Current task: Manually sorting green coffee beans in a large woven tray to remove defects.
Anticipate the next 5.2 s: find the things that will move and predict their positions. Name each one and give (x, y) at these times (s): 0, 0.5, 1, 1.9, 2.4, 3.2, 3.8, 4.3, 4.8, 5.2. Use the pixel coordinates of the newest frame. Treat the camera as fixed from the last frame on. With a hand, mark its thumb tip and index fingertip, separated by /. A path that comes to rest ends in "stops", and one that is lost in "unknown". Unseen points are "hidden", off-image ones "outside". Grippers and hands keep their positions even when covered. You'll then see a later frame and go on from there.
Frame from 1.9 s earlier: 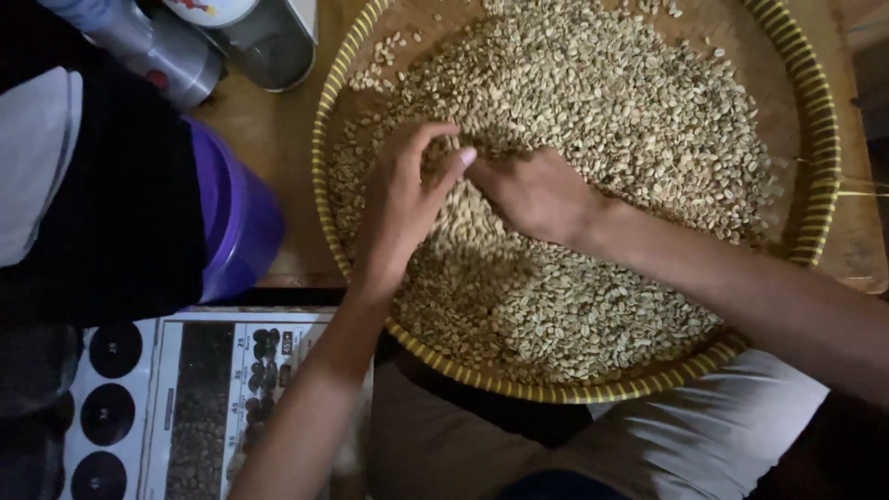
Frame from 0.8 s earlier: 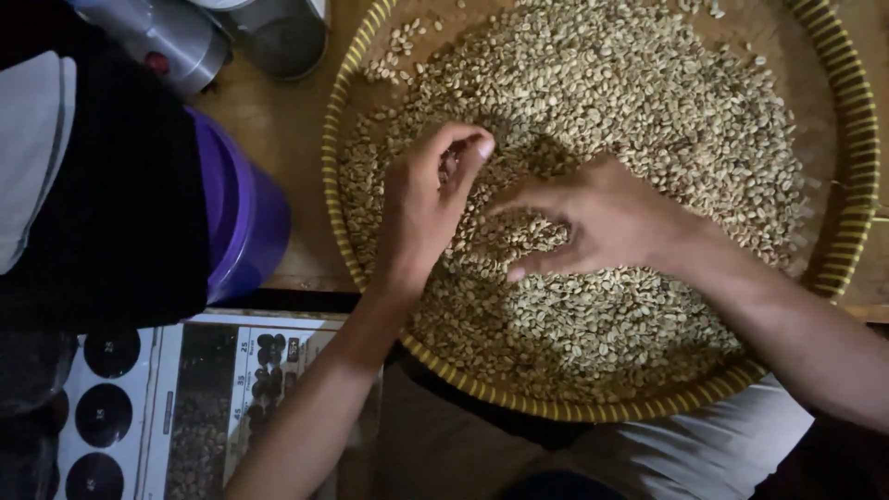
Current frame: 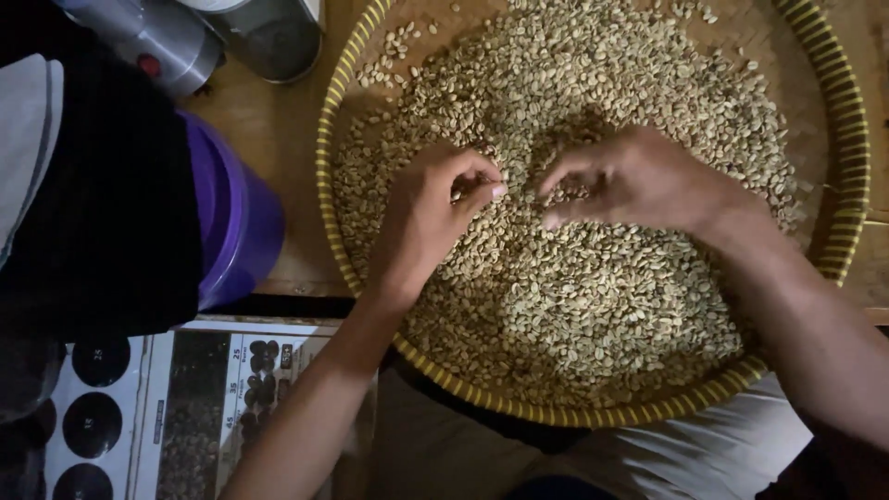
left hand: (497, 192)/(490, 178) (489, 186)/(482, 176) (495, 192)/(488, 179) (491, 193)/(487, 181) (492, 195)/(485, 181) (491, 190)/(485, 183) (487, 190)/(486, 179) (476, 184)/(481, 170) (478, 185)/(481, 172) (491, 191)/(489, 179)
right hand: (558, 222)/(546, 201) (535, 239)/(528, 227) (527, 253)/(502, 235) (543, 213)/(518, 197) (548, 231)/(525, 222) (570, 165)/(553, 158) (542, 204)/(519, 192) (522, 227)/(504, 212) (510, 227)/(502, 219) (548, 171)/(537, 184)

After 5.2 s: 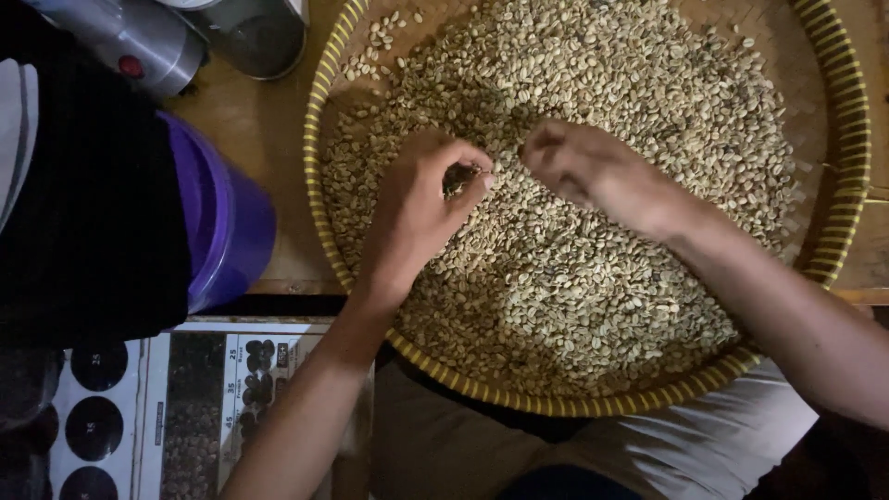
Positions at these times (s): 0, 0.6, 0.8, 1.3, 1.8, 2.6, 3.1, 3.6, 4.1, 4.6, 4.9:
left hand: (484, 180)/(481, 168) (484, 184)/(484, 170) (462, 171)/(476, 166) (461, 174)/(472, 166) (453, 166)/(464, 148) (469, 179)/(480, 171) (468, 181)/(475, 175) (470, 181)/(477, 175) (471, 181)/(475, 172) (499, 217)/(499, 205) (472, 171)/(476, 165)
right hand: (541, 158)/(531, 172) (530, 188)/(530, 185) (543, 205)/(525, 192) (550, 194)/(525, 182) (553, 213)/(529, 209) (544, 192)/(526, 185) (525, 225)/(510, 200) (536, 221)/(515, 196) (526, 226)/(501, 209) (553, 146)/(537, 159) (554, 148)/(554, 173)

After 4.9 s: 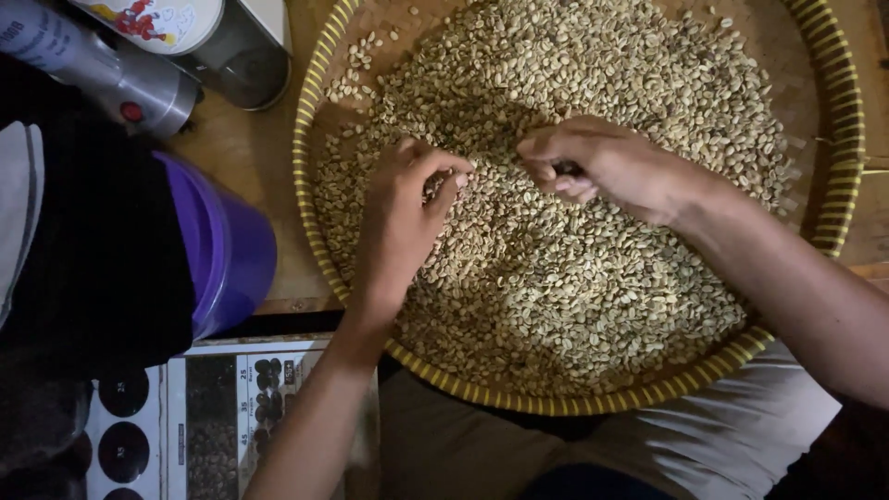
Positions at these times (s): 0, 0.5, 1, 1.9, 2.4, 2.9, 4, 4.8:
left hand: (456, 180)/(460, 174) (460, 189)/(466, 182) (478, 214)/(485, 209) (500, 225)/(485, 199) (485, 210)/(476, 191) (458, 190)/(470, 180) (482, 228)/(481, 223) (475, 217)/(473, 212)
right hand: (535, 151)/(538, 175) (533, 175)/(547, 173) (533, 154)/(505, 157) (533, 190)/(519, 163) (528, 199)/(517, 174) (532, 155)/(529, 159) (541, 183)/(529, 171) (525, 227)/(515, 205)

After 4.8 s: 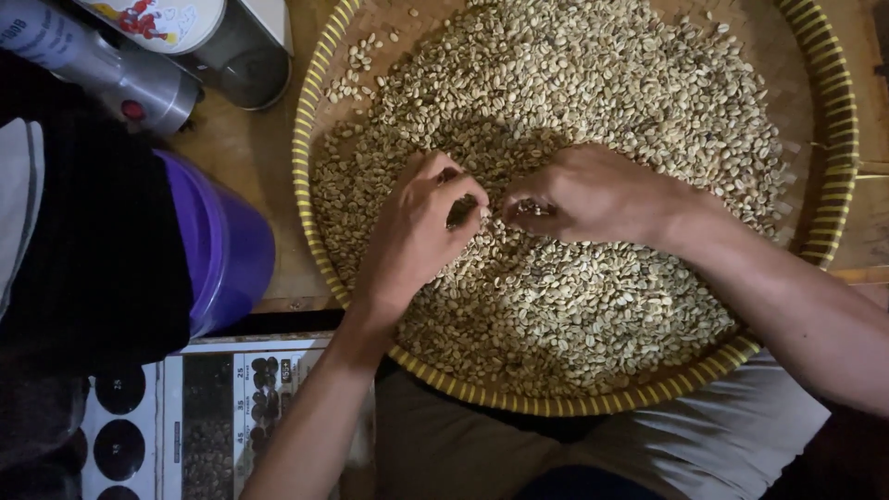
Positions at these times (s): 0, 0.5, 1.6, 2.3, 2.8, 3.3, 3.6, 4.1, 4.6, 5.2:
green coffee bean: hidden hidden hidden hidden hidden hidden hidden hidden (469, 207) (466, 188)
left hand: (474, 214)/(473, 209) (470, 205)/(473, 198) (463, 195)/(467, 190) (456, 184)/(465, 179) (457, 192)/(462, 189) (459, 214)/(457, 214) (464, 220)/(455, 210) (459, 220)/(452, 214) (460, 212)/(454, 210) (464, 192)/(464, 186)
right hand: (525, 224)/(515, 202) (533, 229)/(511, 205) (531, 231)/(522, 218) (545, 182)/(522, 175) (544, 183)/(524, 174) (544, 180)/(524, 172) (536, 187)/(523, 183) (523, 207)/(527, 212) (514, 206)/(515, 205) (506, 217)/(513, 208)

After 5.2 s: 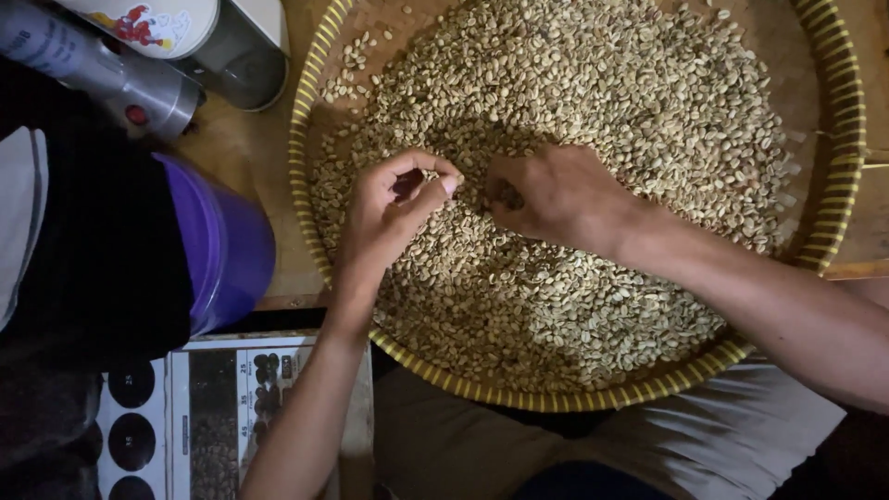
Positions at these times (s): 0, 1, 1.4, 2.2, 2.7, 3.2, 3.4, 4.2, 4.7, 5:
left hand: (455, 186)/(456, 180) (453, 185)/(460, 176) (450, 182)/(453, 166) (474, 221)/(490, 210) (478, 223)/(471, 218) (485, 214)/(487, 211) (486, 216)/(487, 211) (469, 204)/(474, 198) (487, 195)/(481, 193) (486, 180)/(479, 169)
right hand: (500, 210)/(508, 201) (523, 180)/(502, 190) (521, 193)/(505, 191) (547, 199)/(548, 215) (530, 205)/(524, 191) (531, 195)/(518, 169) (531, 191)/(525, 177) (530, 194)/(529, 191) (533, 168)/(521, 166) (519, 193)/(507, 194)

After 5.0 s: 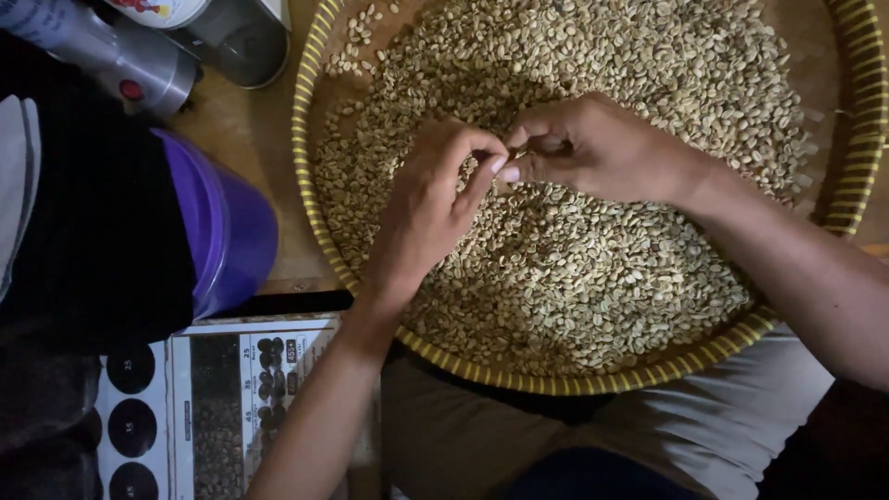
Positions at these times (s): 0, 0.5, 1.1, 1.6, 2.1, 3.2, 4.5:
left hand: (496, 158)/(490, 147) (502, 191)/(503, 183) (499, 202)/(505, 196) (486, 172)/(486, 160) (482, 170)/(480, 160) (482, 213)/(476, 205) (503, 200)/(489, 180)
right hand: (529, 173)/(518, 174) (564, 109)/(590, 146) (551, 98)/(569, 145) (554, 138)/(515, 146) (536, 147)/(528, 149) (530, 170)/(535, 165) (540, 127)/(527, 138)

